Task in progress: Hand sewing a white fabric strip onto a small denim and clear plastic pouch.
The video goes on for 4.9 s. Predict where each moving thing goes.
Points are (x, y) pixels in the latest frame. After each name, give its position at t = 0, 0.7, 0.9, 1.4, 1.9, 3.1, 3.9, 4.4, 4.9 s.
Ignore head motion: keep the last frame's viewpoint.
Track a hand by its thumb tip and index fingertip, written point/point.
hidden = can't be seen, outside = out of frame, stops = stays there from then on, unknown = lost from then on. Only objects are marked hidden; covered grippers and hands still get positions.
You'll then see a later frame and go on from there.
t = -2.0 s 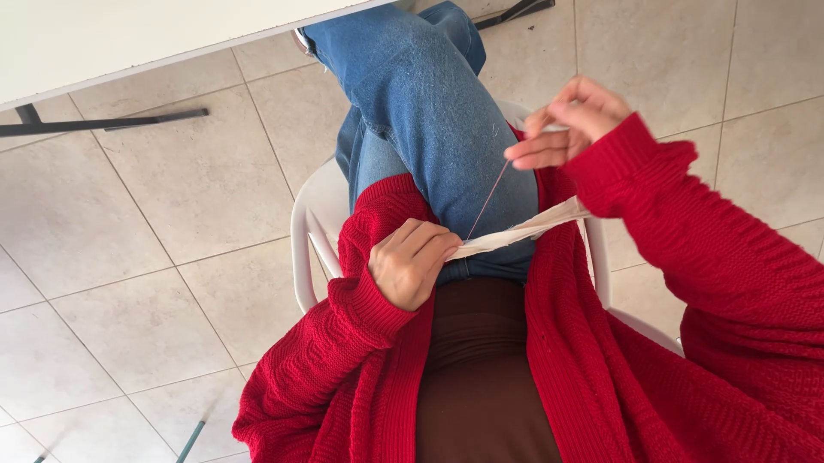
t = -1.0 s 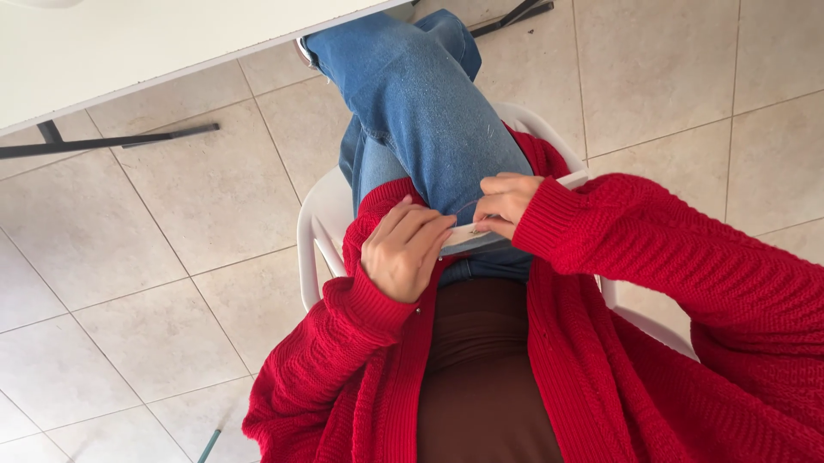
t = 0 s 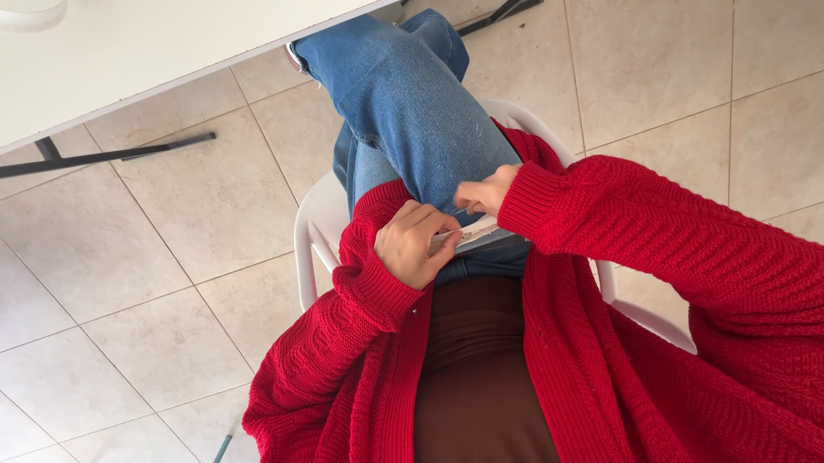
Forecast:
sewing needle with thread: (457, 212) (464, 221) (464, 224) hidden hidden hidden (497, 261) hidden hidden
left hand: (457, 232)/(453, 231) (452, 234)/(452, 234) (453, 234)/(456, 235) (457, 236)/(458, 239) (456, 238)/(456, 238) (445, 225)/(445, 225) (444, 217)/(448, 213) (440, 223)/(448, 218) (445, 224)/(448, 224)
right hand: (475, 209)/(461, 202) (471, 206)/(480, 212) (469, 210)/(477, 215) (456, 214)/(478, 223) (463, 217)/(462, 220) (446, 274)/(445, 271) (513, 270)/(504, 271) (465, 206)/(475, 202) (468, 214)/(479, 217)

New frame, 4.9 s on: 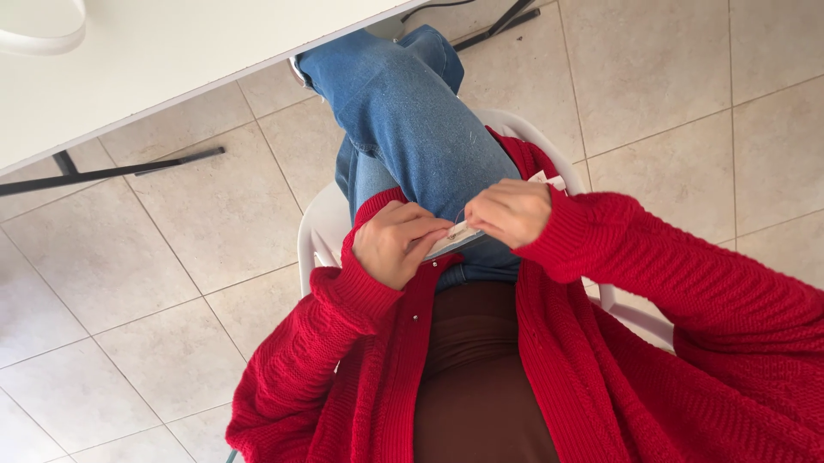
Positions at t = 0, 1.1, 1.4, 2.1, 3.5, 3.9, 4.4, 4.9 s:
denim and clear plastic pouch with white fabric strip: (461, 238) (458, 232) (448, 218) (450, 220) (451, 230) stops
sewing needle with thread: hidden (474, 309) (448, 229) (441, 235) hidden hidden (480, 252) (451, 243)
left hand: (443, 227)/(446, 227) (437, 227)/(436, 226) (428, 217)/(431, 218) (430, 218)/(432, 218) (435, 253)/(444, 242) (437, 245)/(444, 244) (439, 239)/(444, 248) (443, 239)/(444, 233)
right hand: (466, 217)/(477, 220) (474, 343)/(466, 345) (470, 238)/(458, 225) (453, 237)/(454, 240) (480, 266)/(476, 269) (480, 263)/(478, 274) (487, 266)/(485, 270) (595, 238)/(560, 225)

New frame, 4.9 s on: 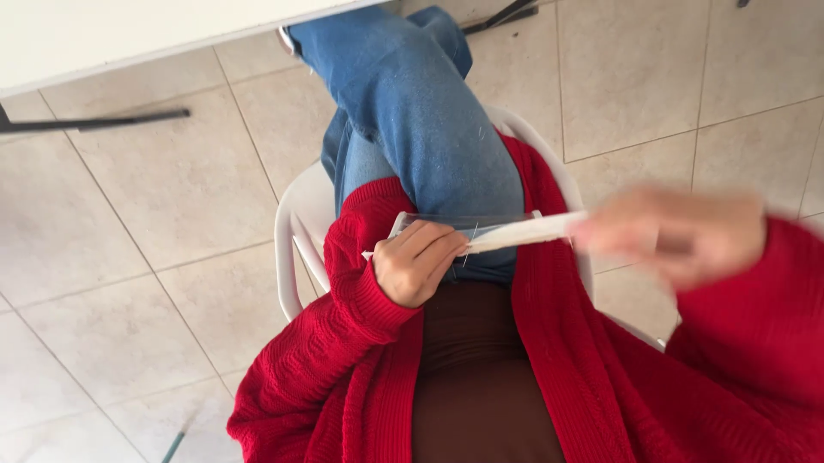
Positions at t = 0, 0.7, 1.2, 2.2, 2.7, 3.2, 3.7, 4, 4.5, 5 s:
denim and clear plastic pouch with white fabric strip: (471, 237) (480, 240) (479, 241) (475, 230) (477, 228) (479, 226) (490, 251) (463, 277) (456, 286) (456, 285)
sewing needle with thread: (469, 247) (501, 198) (513, 179) hidden hidden hidden (500, 198) (482, 236) (490, 308) hidden
left hand: (461, 242)/(463, 236) (460, 235)/(457, 233) (460, 232)/(461, 231) (480, 212)/(480, 204) (490, 199)/(491, 195) (490, 206)/(489, 199) (492, 241)/(491, 240) (484, 288)/(485, 283) (475, 326)/(476, 329) (464, 324)/(463, 329)
right hand: (622, 256)/(597, 241) (496, 215)/(486, 212) (545, 139)/(538, 143) (577, 142)/(528, 167) (514, 201)/(519, 191) (517, 204)/(525, 196) (526, 181)/(506, 164) (519, 202)/(495, 187) (497, 312)/(506, 297) (482, 308)/(471, 319)

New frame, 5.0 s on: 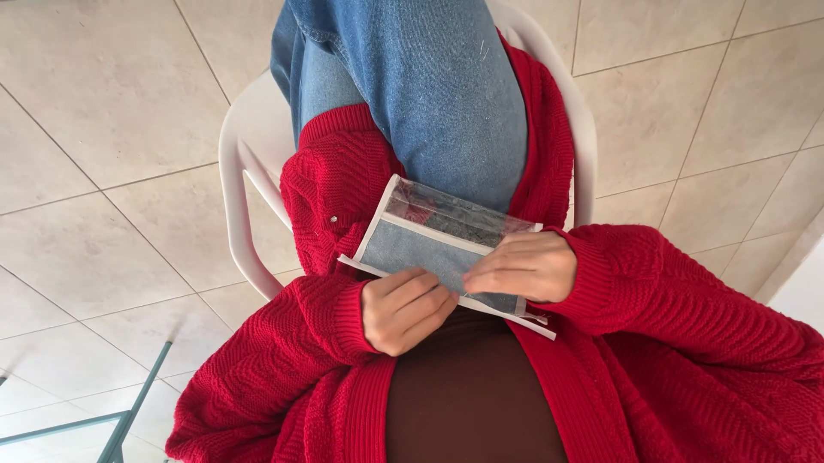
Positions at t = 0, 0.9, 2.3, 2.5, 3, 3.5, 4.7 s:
denim and clear plastic pouch with white fabric strip: (444, 251) (444, 250) (474, 218) (477, 217) (479, 216) (478, 217) (378, 99)
left hand: (453, 300)/(451, 301) (457, 287)/(457, 290) (466, 200)/(466, 203) (471, 201)/(470, 199) (469, 209)/(469, 199) (467, 206)/(466, 196) (368, 110)/(357, 101)
right hand: (475, 279)/(460, 289) (471, 263)/(469, 270) (509, 202)/(485, 184) (518, 213)/(491, 189) (502, 198)/(490, 187) (518, 212)/(492, 184) (437, 181)/(415, 180)

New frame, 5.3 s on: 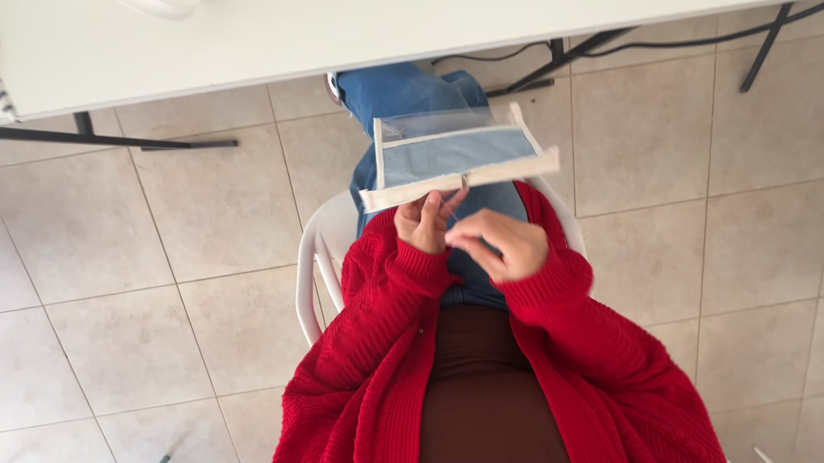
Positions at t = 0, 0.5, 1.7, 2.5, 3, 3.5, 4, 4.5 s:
left hand: (435, 192)/(429, 179) (439, 198)/(434, 190) (429, 195)/(425, 196) (428, 195)/(425, 194) (428, 197)/(424, 196) (426, 197)/(420, 197) (434, 194)/(425, 196) (438, 200)/(435, 202)
right hand: (456, 241)/(450, 238) (451, 175)/(455, 179) (454, 172)/(457, 184) (462, 180)/(456, 186) (462, 181)/(459, 187) (461, 180)/(459, 186) (454, 173)/(453, 187) (463, 182)/(461, 190)

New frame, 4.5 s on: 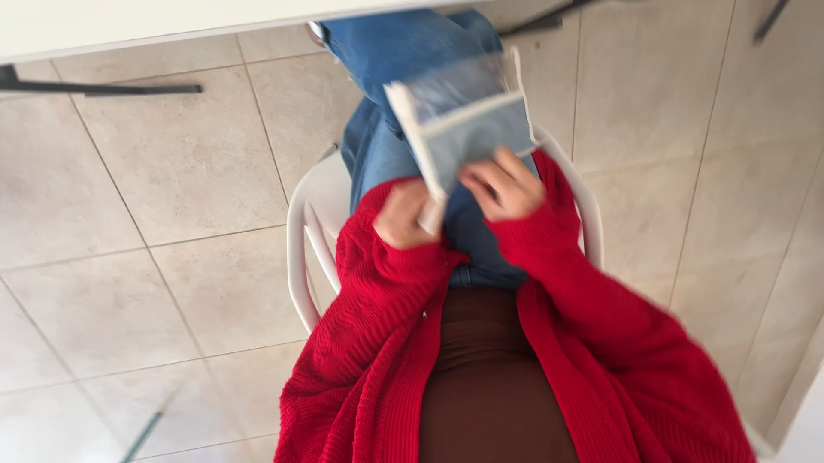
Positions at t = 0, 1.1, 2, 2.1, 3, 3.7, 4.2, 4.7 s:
denim and clear plastic pouch with white fabric strip: (466, 129) (464, 117) (471, 127) (473, 125) (471, 130) (464, 135) (460, 139) (519, 228)
sewing needle with thread: hidden (456, 174) (397, 163) (391, 162) hidden hidden (430, 229) hidden
left hand: (437, 188)/(434, 190) (431, 180)/(422, 172) (392, 168)/(394, 172) (382, 165)/(384, 166) (393, 222)/(391, 218) (391, 217)/(388, 211) (409, 203)/(386, 182) (430, 277)/(452, 229)
right hand: (468, 170)/(465, 178) (478, 173)/(479, 167) (469, 155)/(464, 155) (468, 156)/(464, 155) (417, 235)/(411, 235) (422, 222)/(412, 217) (436, 220)/(441, 225) (527, 241)/(527, 248)

